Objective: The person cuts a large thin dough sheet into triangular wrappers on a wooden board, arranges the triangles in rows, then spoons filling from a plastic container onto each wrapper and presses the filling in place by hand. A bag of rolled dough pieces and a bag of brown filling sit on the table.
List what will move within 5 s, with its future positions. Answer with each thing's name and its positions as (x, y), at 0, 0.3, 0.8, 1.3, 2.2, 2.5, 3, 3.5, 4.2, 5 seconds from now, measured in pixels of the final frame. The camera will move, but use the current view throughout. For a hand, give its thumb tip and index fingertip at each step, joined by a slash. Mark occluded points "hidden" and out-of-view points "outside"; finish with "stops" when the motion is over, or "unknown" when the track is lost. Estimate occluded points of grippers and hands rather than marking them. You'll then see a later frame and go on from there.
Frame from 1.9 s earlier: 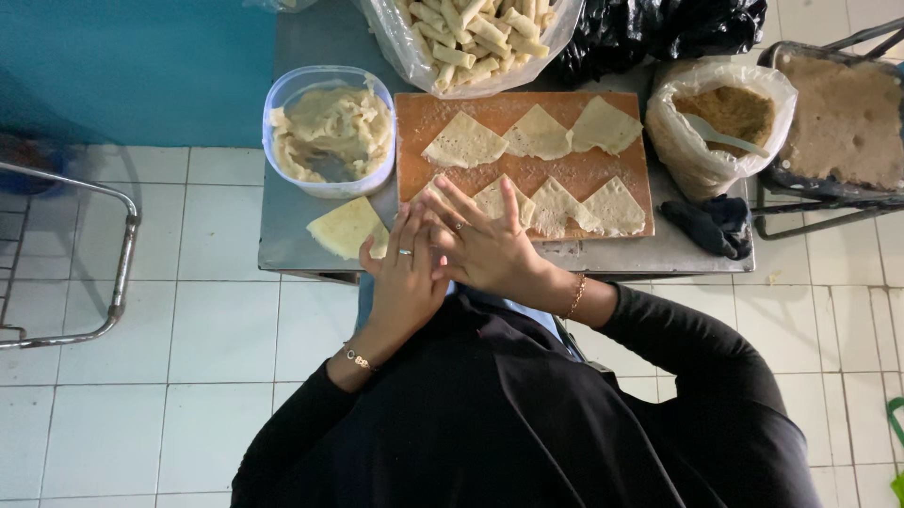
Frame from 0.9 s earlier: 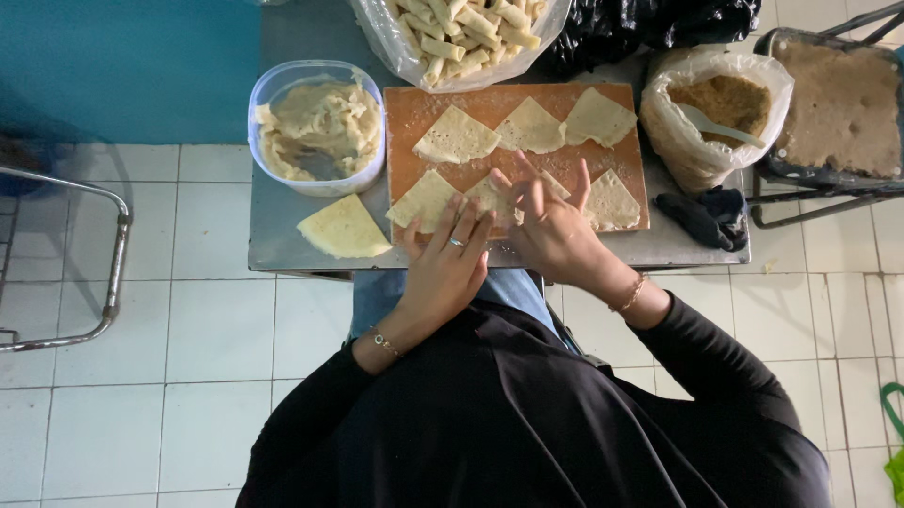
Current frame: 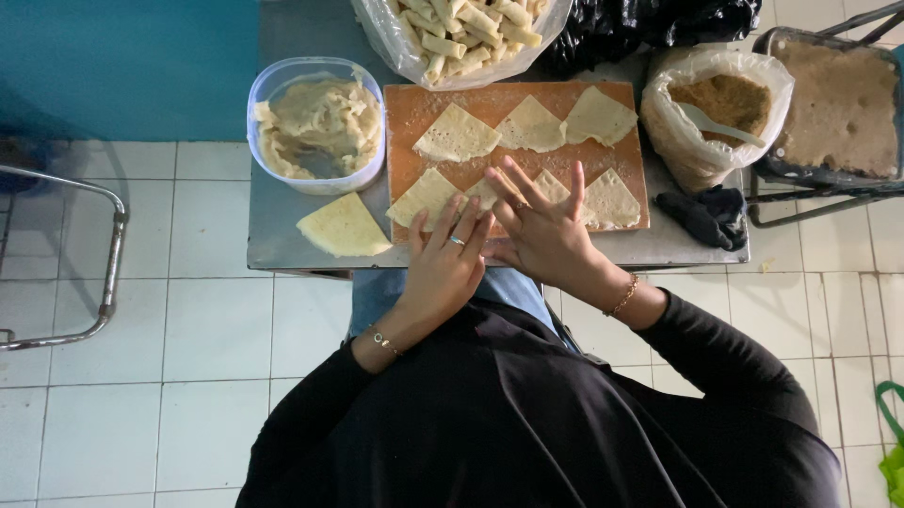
left hand: (479, 256)/(487, 213) (480, 252)/(489, 209) (529, 254)/(532, 209) (520, 251)/(532, 209) (518, 258)/(540, 223) (518, 257)/(542, 221) (517, 256)/(539, 221) (516, 259)/(548, 230) stops
right hand: (479, 254)/(499, 200) (484, 244)/(505, 185) (565, 212)/(561, 168) (550, 227)/(556, 179) (543, 230)/(549, 179) (565, 221)/(559, 183) (541, 246)/(547, 213) (547, 248)/(537, 200) (550, 248)/(554, 208) (538, 252)/(547, 212)

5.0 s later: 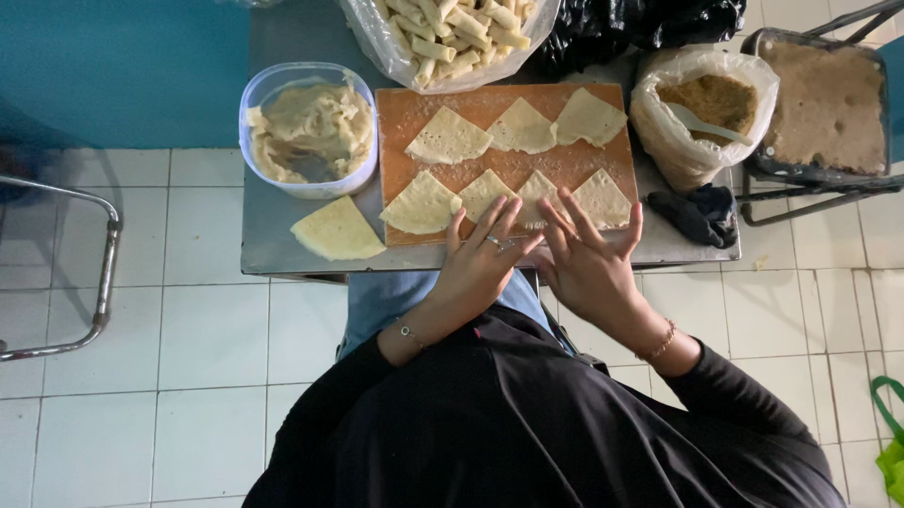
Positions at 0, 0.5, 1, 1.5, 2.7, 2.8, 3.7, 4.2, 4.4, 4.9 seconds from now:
blue-rimmed plastic container of paste: (308, 128) (308, 128) (317, 128) (336, 141) (338, 138) (336, 132) (301, 131) stops
left hand: (509, 257)/(539, 231) (388, 191)/(355, 158) (282, 178)/(264, 134) (305, 207)/(275, 145) (303, 206)/(276, 142) (292, 195)/(261, 133) (535, 245)/(539, 223) (566, 238)/(579, 206) stops
right hand: (533, 253)/(541, 213) (568, 189)/(576, 175) (465, 181)/(448, 144) (384, 213)/(338, 165) (403, 195)/(374, 179) (481, 192)/(447, 161) (574, 232)/(595, 191) (607, 220)/(623, 187) (591, 229)/(604, 180) (566, 247)/(592, 207)

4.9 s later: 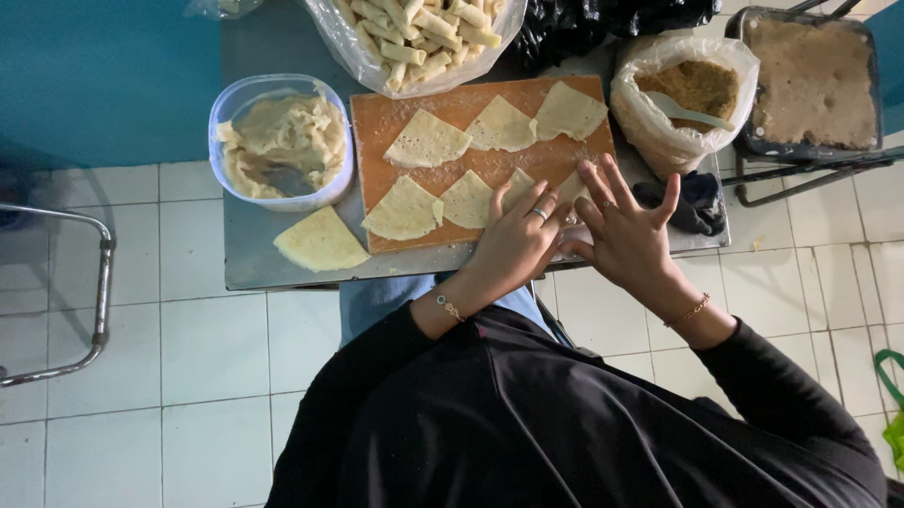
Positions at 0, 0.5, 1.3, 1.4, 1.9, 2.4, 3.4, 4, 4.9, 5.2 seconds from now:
left hand: (559, 239)/(567, 206) (563, 237)/(568, 204) (563, 148)/(584, 124) (568, 141)/(584, 123) (561, 160)/(562, 151) (560, 157)/(561, 147) (553, 162)/(565, 131) (489, 175)/(495, 143) stops
right hand: (558, 241)/(582, 199) (633, 157)/(644, 130) (661, 96)/(688, 56) (659, 97)/(684, 58) (606, 100)/(568, 91) (574, 132)/(579, 88) (567, 128)/(571, 82) (546, 91)/(547, 80) (506, 141)/(498, 91) (505, 164)/(499, 113)

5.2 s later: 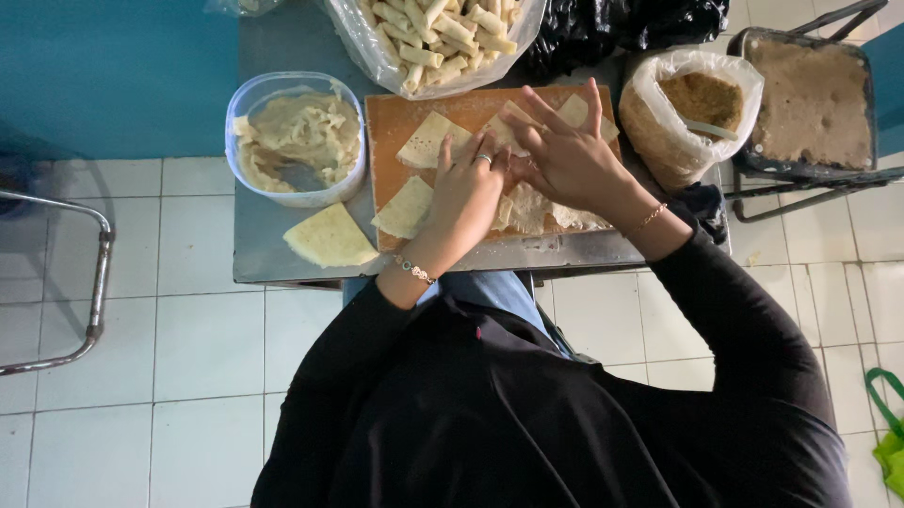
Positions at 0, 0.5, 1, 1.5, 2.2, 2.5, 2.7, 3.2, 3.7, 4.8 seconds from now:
left hand: (492, 175)/(502, 145) (496, 176)/(505, 142) (439, 198)/(443, 159) (440, 192)/(439, 158) (440, 191)/(440, 157) (443, 191)/(442, 156) (441, 191)/(440, 155) (433, 192)/(437, 155) (418, 196)/(422, 159) (418, 191)/(415, 178)
right hand: (511, 170)/(507, 120) (508, 165)/(517, 107) (483, 132)/(484, 121) (468, 158)/(458, 125) (449, 168)/(439, 110) (466, 166)/(465, 125) (450, 172)/(451, 134) (459, 176)/(458, 140) (436, 186)/(435, 145) (563, 183)/(572, 140)

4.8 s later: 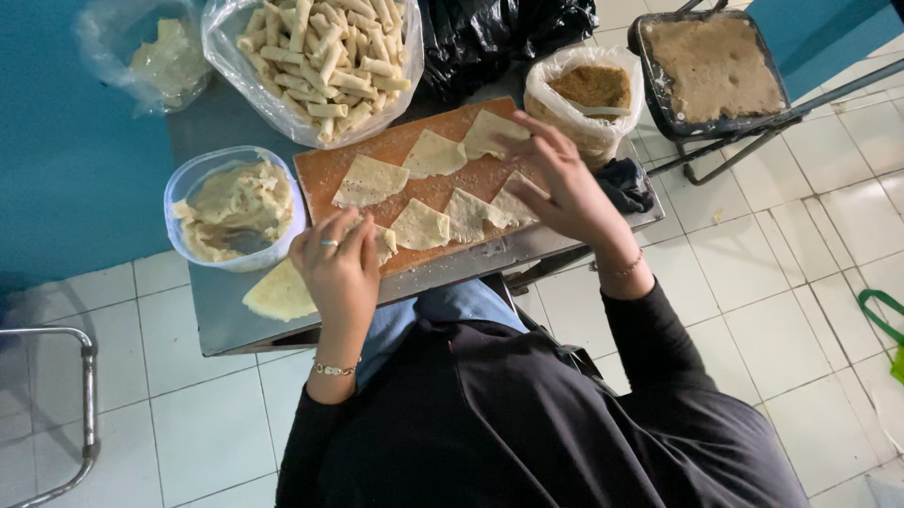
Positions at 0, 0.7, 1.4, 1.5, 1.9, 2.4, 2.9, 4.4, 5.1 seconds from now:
white plastic spoon: (599, 110) (600, 110) (600, 110) (599, 112) (601, 113) (590, 111) (609, 98) (574, 110) (402, 222)
left hand: (373, 231)/(368, 219) (398, 255)/(385, 291) (410, 258)/(418, 248) (405, 257)/(414, 247) (387, 256)/(395, 243) (374, 260)/(383, 248) (367, 259)/(376, 248) (346, 253)/(350, 237) (356, 268)/(365, 240)
right hand: (503, 189)/(499, 149) (578, 151)/(580, 98) (600, 132)/(606, 124) (612, 127)/(620, 120) (624, 117)/(641, 126) (615, 127)/(622, 127) (627, 105)/(640, 112) (619, 111)/(612, 112) (430, 210)/(436, 206)

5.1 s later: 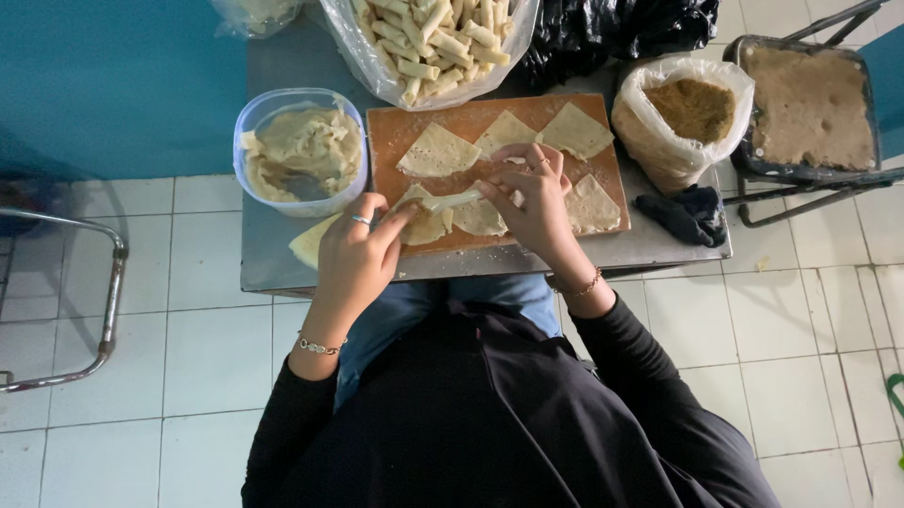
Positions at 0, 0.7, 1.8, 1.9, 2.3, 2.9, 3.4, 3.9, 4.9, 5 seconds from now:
white plastic spoon: (455, 199) (453, 198) (528, 198) (528, 199) (560, 202) (560, 212) (571, 214) (633, 210) (631, 204) (633, 202)
left hand: (395, 233)/(411, 208) (395, 236)/(410, 209) (450, 232)/(478, 200) (446, 234)/(475, 201) (496, 224)/(525, 199) (497, 227)/(524, 208) (495, 226)/(527, 203) (560, 216)/(589, 199) (556, 228)/(577, 211) (554, 229)/(578, 211)
right hand: (480, 193)/(486, 190) (484, 188)/(490, 190) (560, 193)/(563, 190) (563, 191)/(567, 188) (601, 202)/(604, 199) (597, 217)/(604, 216) (608, 218)/(614, 216) (673, 216)/(678, 216) (672, 207)/(680, 209) (678, 206)/(683, 205)

